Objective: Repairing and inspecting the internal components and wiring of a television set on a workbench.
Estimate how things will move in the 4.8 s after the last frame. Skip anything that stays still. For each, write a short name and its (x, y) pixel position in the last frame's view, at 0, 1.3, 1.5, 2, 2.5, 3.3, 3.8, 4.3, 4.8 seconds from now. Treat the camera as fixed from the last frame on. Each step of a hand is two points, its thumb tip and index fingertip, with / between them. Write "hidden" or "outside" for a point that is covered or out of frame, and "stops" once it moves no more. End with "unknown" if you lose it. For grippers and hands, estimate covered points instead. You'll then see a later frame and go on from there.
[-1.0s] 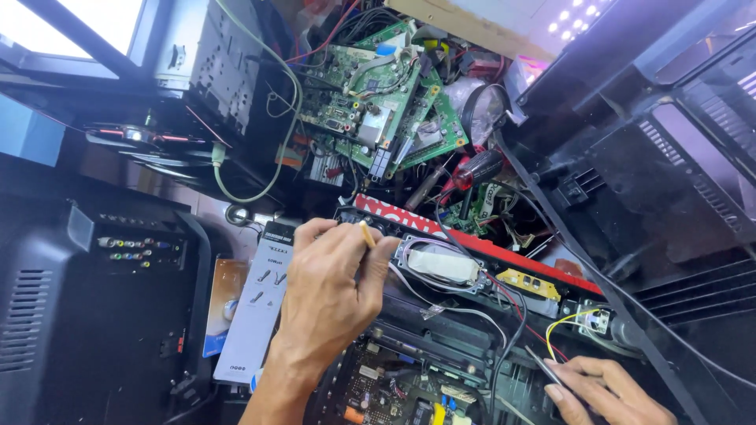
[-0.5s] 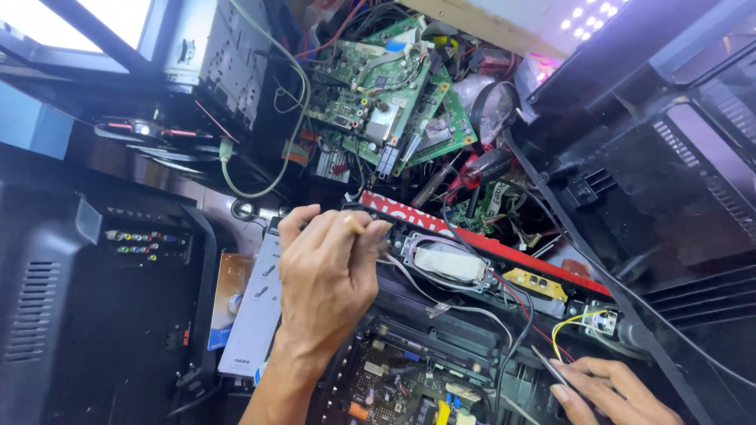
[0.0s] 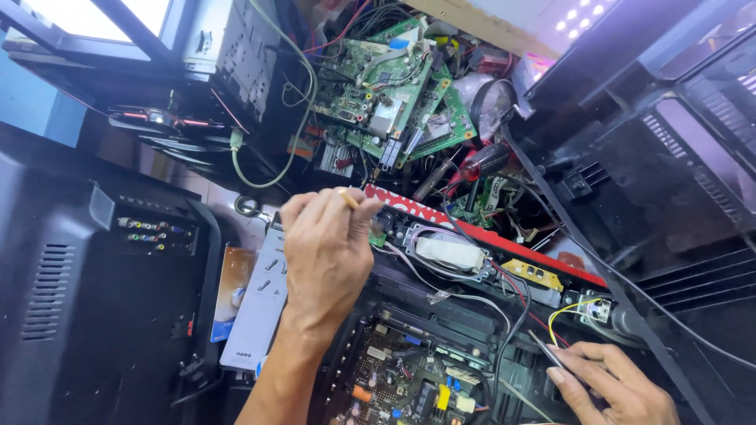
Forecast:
wooden-handled paintbrush: (351, 203) (409, 260) (439, 290) (467, 339) (517, 369) (494, 411) stops
blue-handled screwdriver: (572, 378) (583, 393) (589, 397) outside outside outside outside hidden hidden
red-and-black-handled screwdriver: (480, 164) (480, 164) (480, 164) (480, 164) (480, 164) (480, 164) (485, 163) (423, 155) (316, 215)
left hand: (378, 203)/(367, 208) (430, 234)/(421, 248) (466, 274)/(459, 276) (516, 327)/(490, 326) (552, 402)/(513, 367) (485, 187)/(469, 157) (487, 181)/(468, 167) (422, 162)/(400, 135) (366, 221)/(329, 182)
right hand: (556, 369)/(552, 351) (573, 384)/(576, 333) (577, 389)/(571, 334) (553, 389)/(543, 362) (569, 384)/(554, 365) (576, 364)/(563, 351) (507, 210)/(513, 176) (487, 199)/(497, 168) (374, 230)/(372, 205)

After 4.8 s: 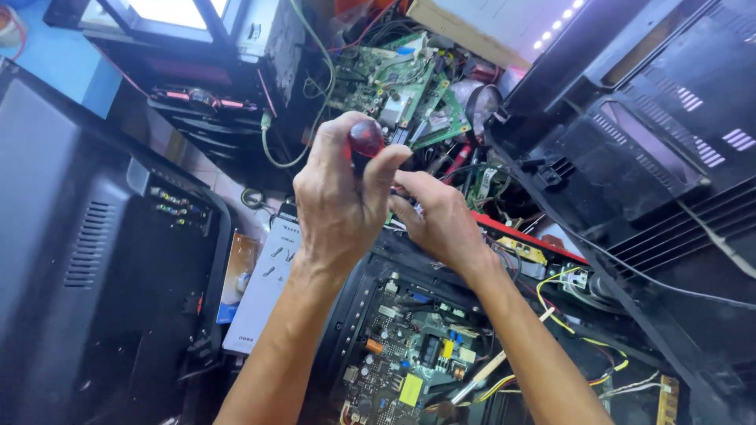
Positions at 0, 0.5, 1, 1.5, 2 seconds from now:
red-and-black-handled screwdriver: (370, 144) (380, 155) (370, 154) (373, 156) (391, 157)
left hand: (406, 153)/(373, 128) (420, 168)/(390, 141) (415, 167)/(386, 140) (411, 166)/(385, 140) (418, 173)/(408, 115)
right hand: (387, 200)/(387, 177) (413, 213)/(414, 219) (415, 215)/(422, 222) (410, 212)/(416, 219) (406, 211)/(412, 218)

